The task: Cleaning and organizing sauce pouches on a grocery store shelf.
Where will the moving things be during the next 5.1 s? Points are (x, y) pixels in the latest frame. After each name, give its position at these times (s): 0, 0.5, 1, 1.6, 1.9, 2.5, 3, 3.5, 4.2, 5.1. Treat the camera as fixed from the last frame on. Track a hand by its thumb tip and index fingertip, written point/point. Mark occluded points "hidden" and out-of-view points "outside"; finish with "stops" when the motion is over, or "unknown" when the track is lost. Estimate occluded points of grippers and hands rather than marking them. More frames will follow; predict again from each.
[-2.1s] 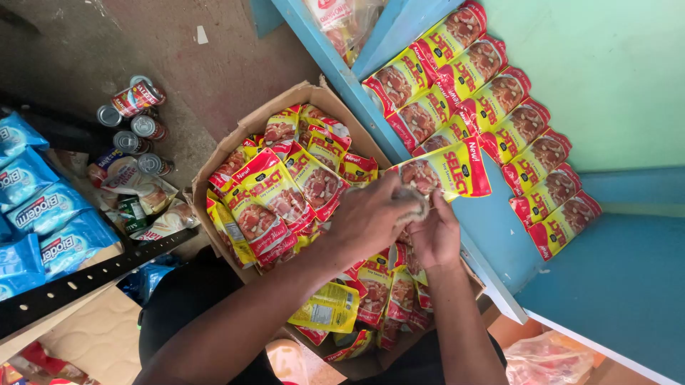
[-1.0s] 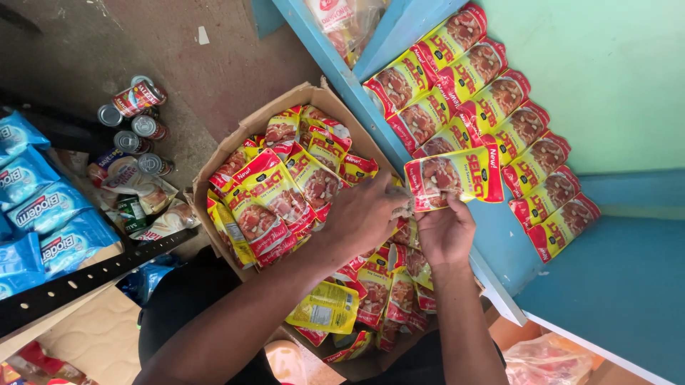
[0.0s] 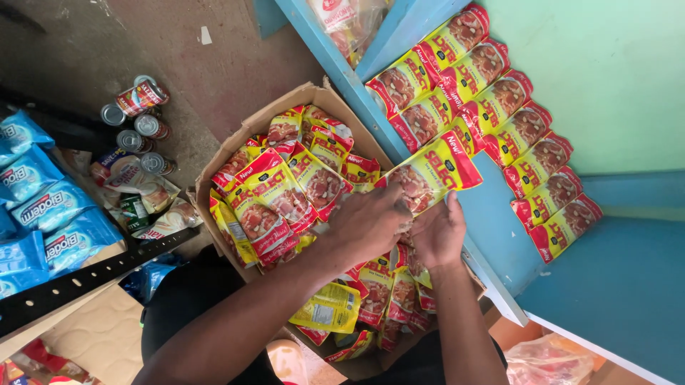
yellow and red sauce pouch: (433, 174) (404, 176) (436, 175) (463, 213) (459, 209) (439, 206) (443, 216) (414, 215) (409, 206) (405, 200)
gray cleaning rag: (394, 210) (402, 195) (390, 191) (385, 199) (395, 206) (384, 194) (404, 190) (415, 201) (415, 204) (422, 229)
left hand: (391, 227)/(406, 215) (400, 207)/(417, 192) (387, 205)/(395, 190) (399, 182)/(397, 163) (408, 197)/(410, 176) (394, 182)/(398, 162) (406, 199)/(423, 175) (409, 211)/(426, 187) (411, 217)/(424, 200) (411, 243)/(433, 225)
right hand: (456, 191)/(423, 174) (423, 200)/(385, 190) (446, 191)/(422, 179) (493, 203)/(457, 180) (494, 199)/(445, 177) (453, 194)/(441, 188) (456, 202)/(424, 176) (452, 200)/(418, 182) (450, 202)/(412, 191) (454, 195)/(410, 194)

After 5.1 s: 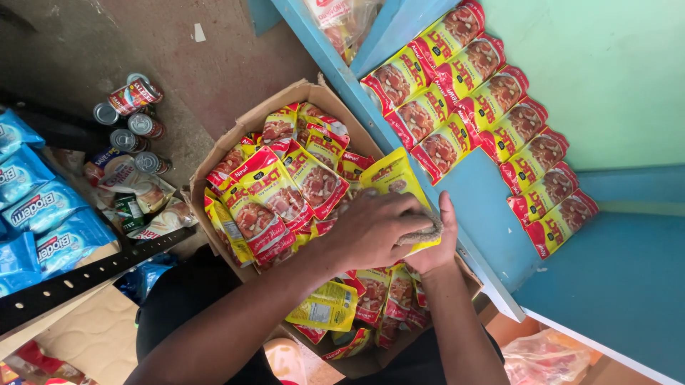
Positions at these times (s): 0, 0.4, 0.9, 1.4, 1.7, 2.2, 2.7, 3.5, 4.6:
yellow and red sauce pouch: (402, 199) (402, 208) (406, 199) (393, 197) (395, 197) (390, 198) (408, 200) (404, 207) (406, 219)
gray cleaning rag: (420, 228) (401, 197) (418, 239) (417, 224) (418, 234) (417, 222) (413, 222) (408, 205) (381, 171)
left hand: (409, 242)/(431, 224) (393, 212)/(410, 189) (408, 254)/(429, 240) (409, 239)/(425, 223) (413, 251)/(426, 235) (411, 237)/(425, 222) (402, 236)/(422, 222) (395, 217)/(414, 200) (374, 184)/(388, 159)
right hand: (452, 193)/(408, 193) (450, 196)/(400, 199) (460, 198)/(410, 193) (446, 197)/(403, 205) (445, 198)/(412, 217) (444, 190)/(409, 210) (467, 189)/(402, 185) (459, 198)/(400, 196) (462, 204)/(411, 188)

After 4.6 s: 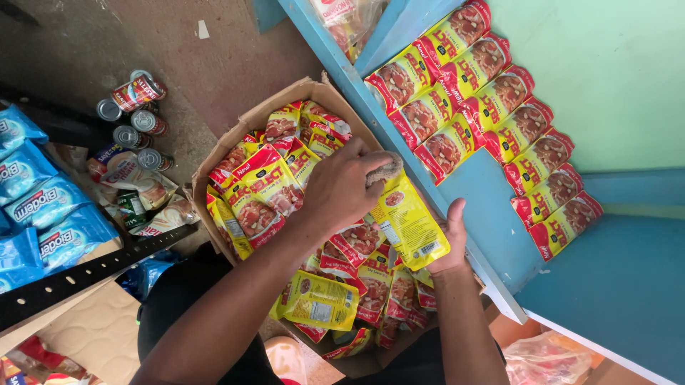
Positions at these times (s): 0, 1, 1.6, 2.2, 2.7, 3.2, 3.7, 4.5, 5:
yellow and red sauce pouch: (408, 219) (417, 228) (418, 227) (414, 219) (407, 221) (407, 222) (409, 220) (437, 208) (435, 206)
gray cleaning rag: (383, 171) (396, 174) (396, 177) (390, 174) (385, 172) (382, 169) (382, 173) (390, 172) (395, 175)
left hand: (376, 184)/(391, 159) (390, 187)/(408, 165) (389, 194)/(408, 174) (383, 194)/(397, 173) (381, 190)/(394, 171) (379, 191)/(391, 170) (379, 194)/(393, 171) (384, 190)/(397, 164) (387, 192)/(402, 173)
right hand: (464, 206)/(413, 188) (479, 221)/(425, 198) (482, 217)/(433, 188) (470, 215)/(423, 185) (456, 210)/(413, 186) (457, 205)/(411, 185) (465, 205)/(414, 184) (509, 207)/(455, 169) (501, 210)/(450, 175)

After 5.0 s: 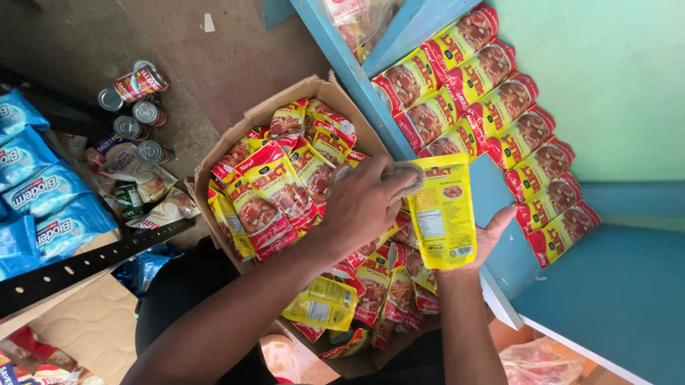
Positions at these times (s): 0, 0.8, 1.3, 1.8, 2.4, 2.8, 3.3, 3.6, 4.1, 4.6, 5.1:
yellow and red sauce pouch: (441, 212) (451, 208) (454, 206) (441, 211) (442, 205) (429, 212) (430, 204) (422, 207) (435, 207) (447, 200) (442, 203)
gray cleaning rag: (405, 179) (422, 207) (429, 224) (404, 176) (428, 226) (401, 176) (432, 240) (429, 233) (418, 192) (434, 218) (423, 231)
left hand: (395, 195)/(412, 176) (410, 223)/(431, 203) (415, 236)/(445, 222) (398, 196)/(418, 172) (412, 242)/(440, 227) (397, 194)/(414, 169) (422, 254)/(448, 242) (414, 248)/(443, 236) (410, 208)/(431, 185) (420, 236)/(446, 214) (415, 247)/(446, 238)
right hand: (508, 218)/(458, 181) (520, 215)/(476, 178) (525, 207)/(466, 178) (510, 219)/(460, 180) (514, 208)/(457, 171) (494, 219)/(446, 185) (497, 204)/(441, 182) (493, 204)/(440, 170) (490, 209)/(444, 182) (507, 213)/(457, 174) (512, 206)/(446, 174)

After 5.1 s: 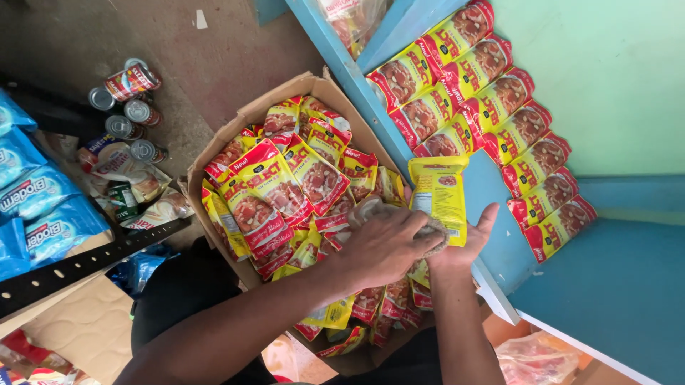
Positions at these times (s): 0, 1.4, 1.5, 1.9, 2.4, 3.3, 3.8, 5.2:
yellow and red sauce pouch: (439, 200) (450, 196) (459, 197) (449, 198) (441, 200) (417, 198) (424, 200) (420, 204)
gray cleaning rag: (420, 229) (427, 212) (432, 227) (422, 200) (415, 191) (423, 237) (425, 226) (420, 202)
left hand: (411, 245)/(442, 235) (412, 230)/(440, 207) (417, 244)/(447, 222) (407, 220)/(438, 194) (404, 212)/(430, 180) (418, 245)/(443, 242) (415, 239)/(438, 232) (406, 219)/(434, 199)
right hand: (508, 202)/(442, 171) (500, 208)/(458, 173) (507, 209)/(468, 170) (505, 212)/(463, 175) (497, 214)/(460, 179) (479, 198)/(435, 172) (480, 194)/(433, 169) (477, 202)/(431, 176)

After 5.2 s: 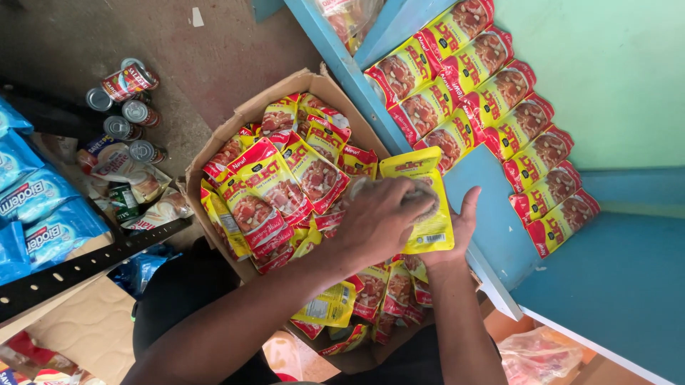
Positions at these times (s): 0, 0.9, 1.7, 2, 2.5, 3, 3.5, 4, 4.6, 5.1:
yellow and red sauce pouch: (418, 201) (438, 198) (419, 206) (443, 199) (437, 198) (393, 174) (435, 174) (462, 175) (489, 187) (480, 186)
gray cleaning rag: (418, 200) (421, 232) (396, 173) (372, 162) (340, 195) stops
left hand: (405, 217)/(432, 197) (415, 249)/(440, 247) (391, 192)/(415, 172) (369, 178)/(382, 156) (405, 196)/(403, 155) (403, 200)/(395, 177) (414, 203)/(409, 164) (421, 206)/(419, 175) (426, 213)/(433, 191) (426, 218)/(433, 201)
right hand: (477, 198)/(429, 173) (494, 198)/(435, 171) (480, 210)/(426, 180) (515, 203)/(452, 160) (502, 211)/(451, 171) (430, 203)/(430, 162) (428, 194)/(428, 179) (451, 189)/(462, 178) (475, 193)/(493, 182) (472, 198)/(524, 187)

